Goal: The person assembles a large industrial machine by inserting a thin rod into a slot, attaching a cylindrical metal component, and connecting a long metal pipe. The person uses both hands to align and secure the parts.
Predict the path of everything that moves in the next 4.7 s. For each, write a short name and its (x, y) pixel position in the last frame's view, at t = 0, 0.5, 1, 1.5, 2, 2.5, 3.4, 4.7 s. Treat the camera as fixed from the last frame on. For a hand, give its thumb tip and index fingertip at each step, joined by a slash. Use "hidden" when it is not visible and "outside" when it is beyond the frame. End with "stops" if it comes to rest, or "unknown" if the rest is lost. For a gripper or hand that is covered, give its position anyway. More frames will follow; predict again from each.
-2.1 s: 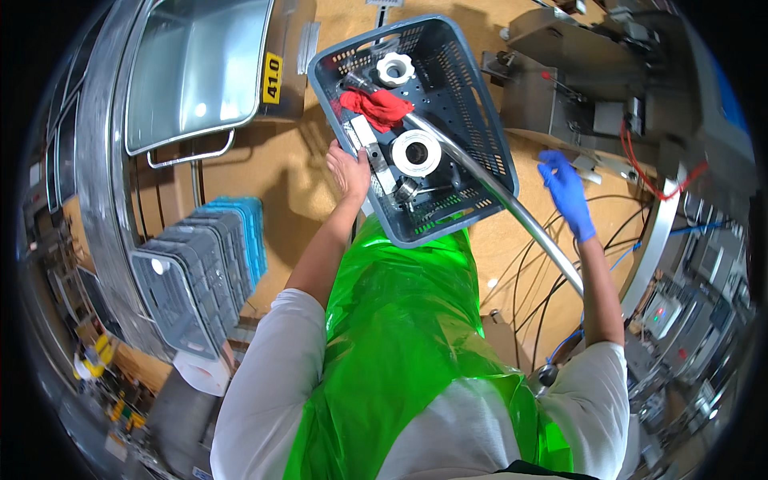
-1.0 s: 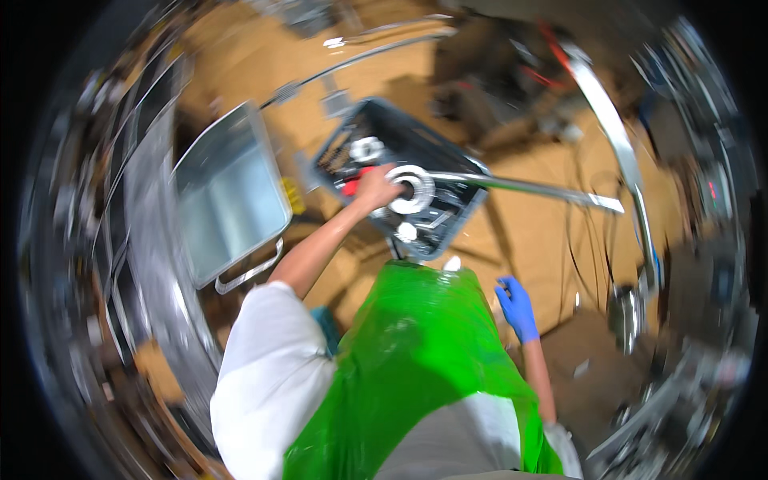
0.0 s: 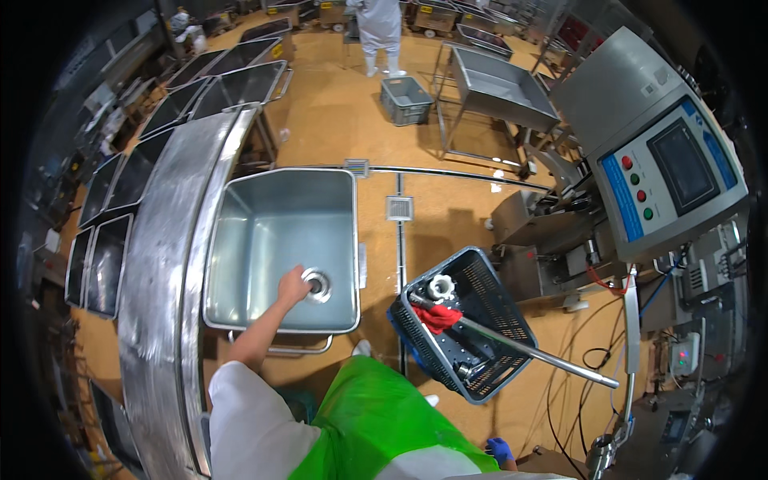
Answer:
short steel pipe with coupling nuts and white label: (316, 286) (314, 318) (324, 322) (336, 282) (485, 364) outside outside outside
left hand: (309, 283)/(305, 275) (311, 320)/(305, 312) (321, 320)/(314, 310) (324, 278)/(322, 269) (488, 352)/(494, 332) outside/(593, 477) outside outside
right hand: (489, 441)/(489, 441) (517, 469)/(516, 472) (495, 423)/(495, 427) (392, 342)/(399, 319) (474, 337)/(496, 315) (560, 465)/(580, 456) outside outside

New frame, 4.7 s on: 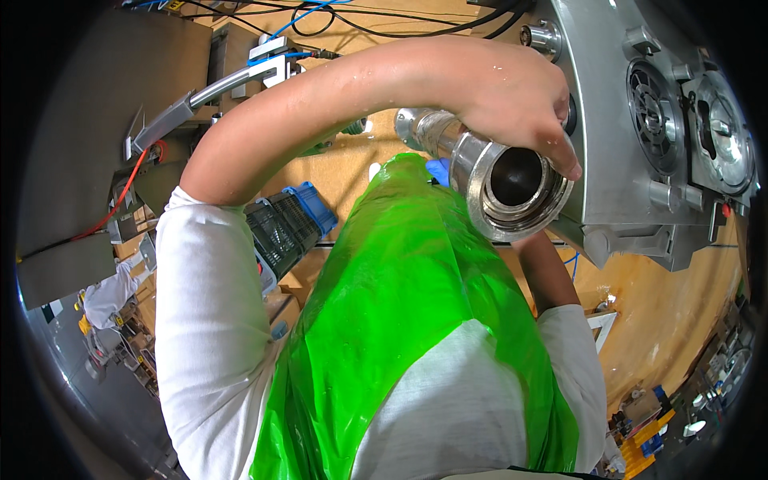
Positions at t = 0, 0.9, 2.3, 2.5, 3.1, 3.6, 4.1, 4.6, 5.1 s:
short steel pipe with coupling nuts and white label: (474, 162) (476, 122) (429, 162) (437, 168) (456, 161) (445, 139) (446, 137) (456, 121) (461, 116)
left hand: (565, 176)/(506, 136) (509, 43)/(484, 77) (438, 124)/(452, 153) (456, 136)/(455, 165) (502, 167)/(489, 164) (489, 148)/(476, 150) (474, 155)/(460, 137) (468, 146)/(462, 123) (467, 140)/(451, 115)
right hand: (469, 149)/(461, 120) (437, 144)/(462, 103) (475, 83)/(458, 89) (485, 101)/(464, 103) (535, 170)/(542, 160) (541, 161)/(526, 144) (533, 154)/(524, 142) (524, 137)/(527, 136) (524, 123)/(514, 118)

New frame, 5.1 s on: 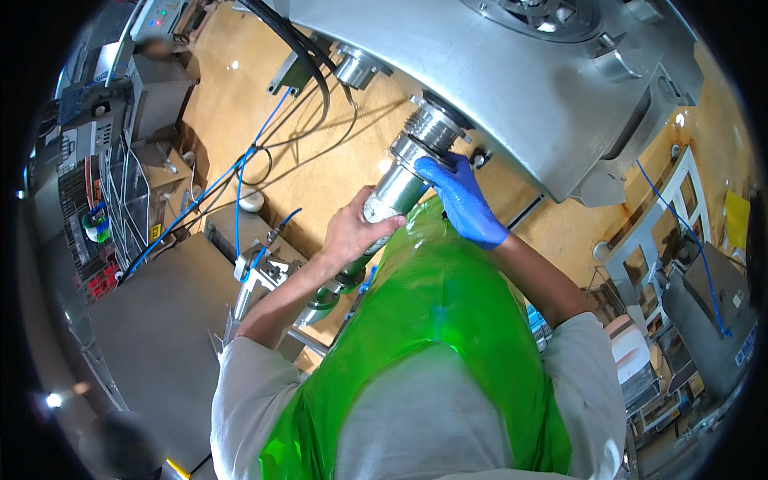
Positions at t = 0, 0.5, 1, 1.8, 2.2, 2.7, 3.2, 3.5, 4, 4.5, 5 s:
left hand: (402, 223)/(382, 199) (376, 219)/(388, 205) (391, 219)/(386, 196) (391, 220)/(384, 197) (391, 216)/(384, 194) (391, 215)/(384, 192) (392, 214)/(381, 193) (401, 218)/(390, 193) (388, 216)/(368, 186) stops
right hand: (424, 164)/(420, 156) (420, 164)/(420, 142) (416, 162)/(421, 139) (413, 155)/(417, 138) (433, 163)/(428, 140) (443, 160)/(431, 145) (443, 166)/(432, 151) (428, 161)/(421, 146) (409, 156)/(409, 147) (410, 156)/(412, 149) (414, 150)/(413, 142)

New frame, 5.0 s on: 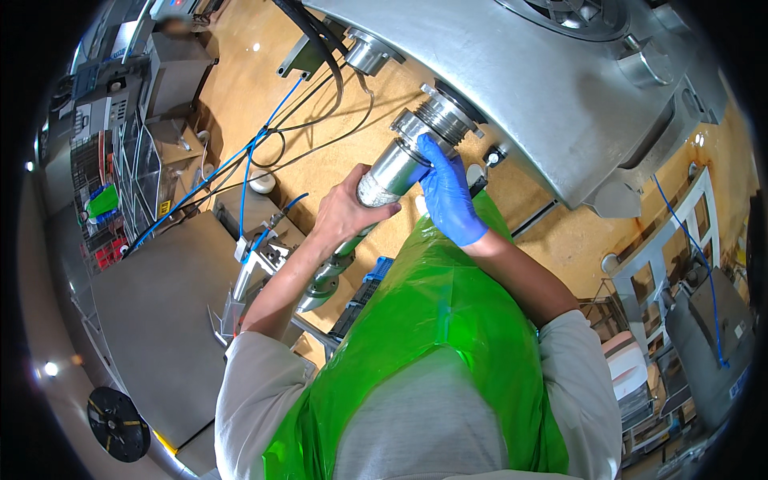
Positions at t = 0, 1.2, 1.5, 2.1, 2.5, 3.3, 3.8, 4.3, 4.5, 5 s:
short steel pipe with coupling nuts and white label: (374, 194) (378, 192) (378, 193) (379, 191) (382, 187) (391, 179) (387, 179) (389, 176) (388, 176) (380, 183)
left hand: (396, 209)/(373, 177) (398, 210)/(375, 176) (399, 209)/(376, 177) (398, 209)/(376, 178) (399, 208)/(378, 175) (408, 189)/(369, 167) (374, 223)/(398, 188) (370, 204)/(376, 183) stops
right hand: (423, 142)/(423, 134) (451, 156)/(438, 140) (445, 155)/(436, 139) (453, 157)/(445, 140) (446, 138)/(432, 136) (413, 171)/(373, 146) (418, 172)/(375, 150) (421, 168)/(377, 147) (419, 168)/(377, 148) (410, 187)/(356, 161)

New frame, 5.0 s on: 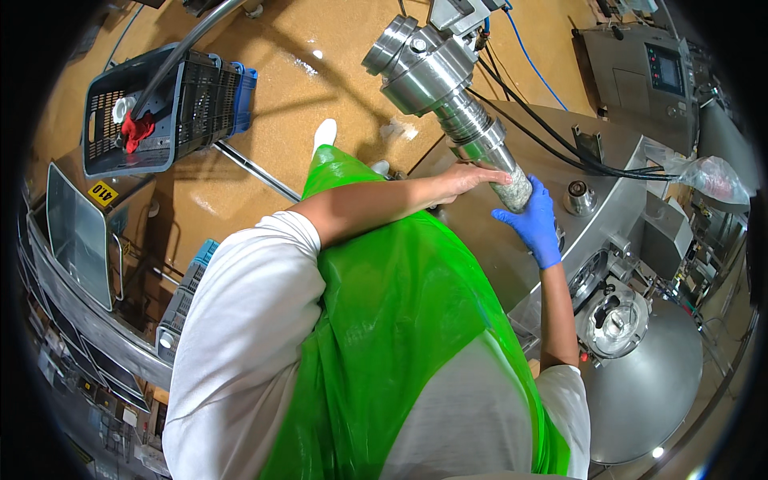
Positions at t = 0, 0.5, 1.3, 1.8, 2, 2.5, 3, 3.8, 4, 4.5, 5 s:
short steel pipe with coupling nuts and white label: (512, 187) (496, 173) (501, 179) stops
left hand: (507, 178)/(506, 174) (505, 163)/(500, 150) (496, 170)/(492, 150) (497, 170)/(495, 151) (499, 166)/(493, 145) (492, 165)/(491, 149) (492, 164)/(491, 147) (492, 169)/(491, 150) stops
right hand: (501, 206)/(530, 170) (477, 168)/(496, 131) (457, 161)/(493, 117) (455, 154)/(491, 116) stops

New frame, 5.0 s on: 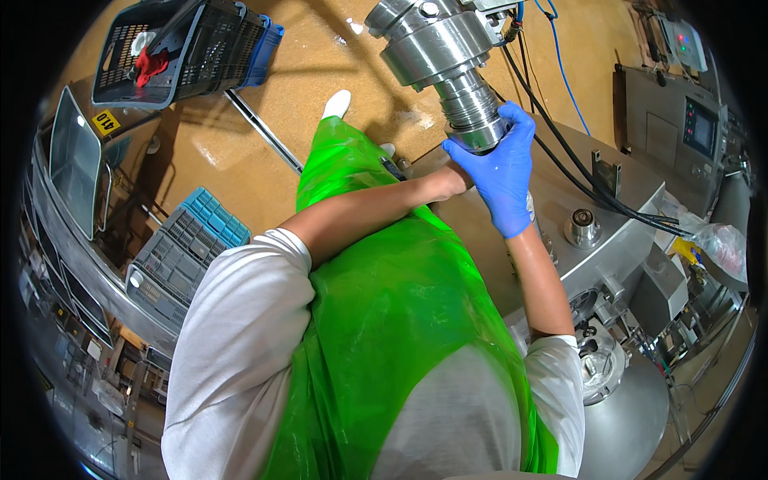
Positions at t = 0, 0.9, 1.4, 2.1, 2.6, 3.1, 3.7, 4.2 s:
short steel pipe with coupling nuts and white label: (503, 182) (505, 184) (503, 181) (498, 193) (504, 196) (516, 201) stops
left hand: (495, 171)/(498, 155) (495, 168)/(499, 157) (497, 165)/(499, 149) (504, 182)/(507, 163) (504, 172)/(506, 159) (489, 151)/(486, 146) (344, 99)/(351, 94) (489, 113)/(479, 105)
right hand: (452, 144)/(503, 111) (452, 142)/(509, 110) (452, 144)/(504, 111) (460, 132)/(491, 95) (471, 115)/(487, 95) (620, 170)/(610, 136) (550, 263)/(590, 238) (511, 245)/(547, 221)

